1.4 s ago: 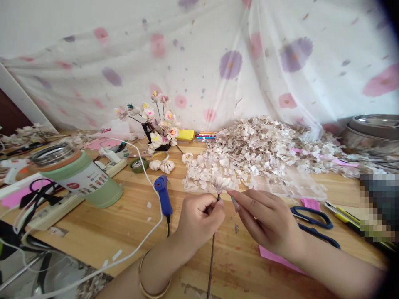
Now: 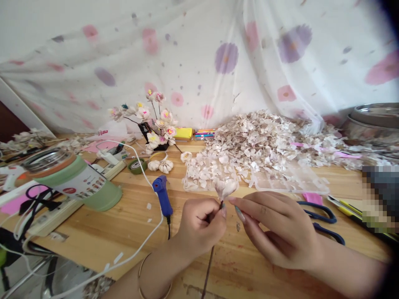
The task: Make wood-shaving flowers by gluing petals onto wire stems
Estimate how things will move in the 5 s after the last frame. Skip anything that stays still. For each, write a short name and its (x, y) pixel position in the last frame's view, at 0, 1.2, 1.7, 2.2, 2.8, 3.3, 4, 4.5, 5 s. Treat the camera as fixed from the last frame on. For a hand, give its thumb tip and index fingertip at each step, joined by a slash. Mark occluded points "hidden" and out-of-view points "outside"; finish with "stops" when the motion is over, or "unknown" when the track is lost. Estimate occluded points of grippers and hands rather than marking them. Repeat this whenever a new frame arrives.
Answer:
pale pink flower on a wire stem: (225, 189) (223, 195) (225, 240) (226, 211) (234, 184) (236, 184) (234, 184) (231, 183) (240, 191)
left hand: (222, 209)/(210, 229) (221, 214)/(225, 229) (226, 229)/(238, 226) (224, 212)/(226, 221) (234, 201)/(231, 211) (236, 204)/(232, 215) (233, 200)/(232, 212) (233, 201)/(228, 216) (239, 215)/(234, 228)
right hand: (245, 216)/(228, 205) (246, 197)/(261, 205) (238, 191)/(237, 183) (248, 224)/(231, 210) (254, 175)/(253, 179) (248, 185)/(253, 188) (255, 171)/(258, 178) (230, 211)/(221, 212) (235, 209)/(231, 224)

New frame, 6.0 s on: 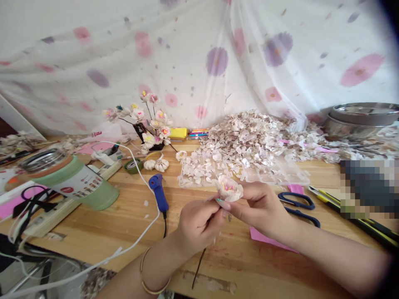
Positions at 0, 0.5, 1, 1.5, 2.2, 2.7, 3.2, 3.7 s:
pale pink flower on a wire stem: (229, 189) (230, 200) (232, 203) (216, 176) (221, 183) stops
left hand: (225, 209)/(223, 229) (230, 219)/(221, 246) unknown
right hand: (221, 207)/(220, 214) (227, 222)/(226, 231) (228, 230)/(225, 239) (221, 192)/(219, 210) (222, 199)/(224, 222) (223, 200)/(225, 223) (226, 198)/(234, 229) (226, 199)/(222, 216)

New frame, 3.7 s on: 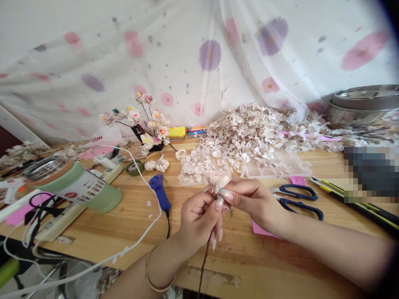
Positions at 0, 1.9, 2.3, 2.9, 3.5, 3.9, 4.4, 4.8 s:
pale pink flower on a wire stem: (219, 181) (250, 228) (243, 200) (285, 127) (276, 149) (269, 217) (233, 188) (234, 196)
right hand: (222, 195)/(220, 213) (239, 230)/(231, 237) (230, 200)/(223, 207) (279, 128)/(287, 137) (263, 143)/(261, 147) (235, 203)/(234, 206) (278, 179)/(254, 176) (285, 197)/(262, 196)

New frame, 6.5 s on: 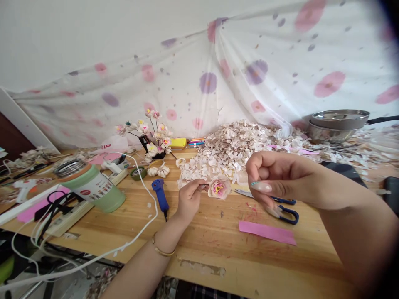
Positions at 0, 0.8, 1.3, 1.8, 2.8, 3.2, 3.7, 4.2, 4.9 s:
pale pink flower on a wire stem: (219, 189) (220, 188) (215, 186) (216, 180) (211, 181) (213, 182) (213, 182) (215, 182) (219, 184)
right hand: (256, 186)/(258, 184) (336, 125)/(330, 132) (382, 125)/(381, 129) (320, 171)/(346, 176) unknown

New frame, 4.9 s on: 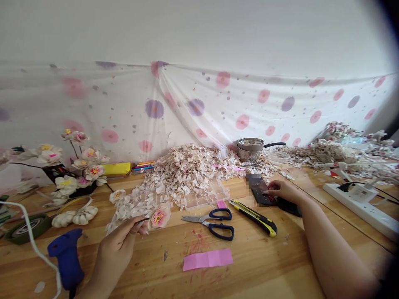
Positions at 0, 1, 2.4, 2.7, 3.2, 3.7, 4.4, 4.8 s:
pale pink flower on a wire stem: (159, 218) (155, 217) (154, 213) (152, 207) (164, 194) (161, 228) (169, 228) (175, 241)
small white shaving petal: hidden hidden hidden hidden hidden hidden (129, 203) (136, 195)
left hand: (138, 223)/(145, 220) (136, 223)/(142, 218) (132, 220)/(141, 218) (131, 217)/(144, 219) (148, 234)/(155, 234) (140, 246)/(157, 256) (145, 244)/(158, 248) (145, 246)/(159, 248)

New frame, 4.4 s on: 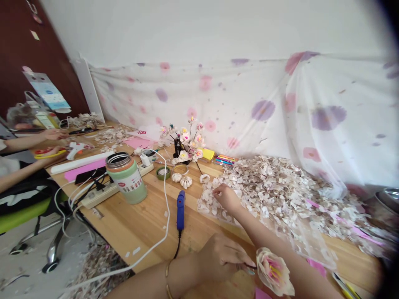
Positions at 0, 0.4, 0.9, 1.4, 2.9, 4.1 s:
pale pink flower on a wire stem: (274, 272) (282, 296) (233, 234) (264, 150) (298, 207) (299, 294)
small white shaving petal: (214, 193) (229, 198) (247, 203) (294, 214) hidden (340, 199)
left hand: (249, 268)/(254, 276) (247, 268)/(256, 278) (234, 234)/(237, 241) (274, 194)/(264, 200) (283, 204)/(281, 204) (264, 248)/(255, 245)
right hand: (214, 193)/(213, 194) (228, 198)/(230, 199) (249, 207)/(249, 201) (300, 218)/(291, 204) (299, 206)/(295, 191) (346, 201)/(358, 204)

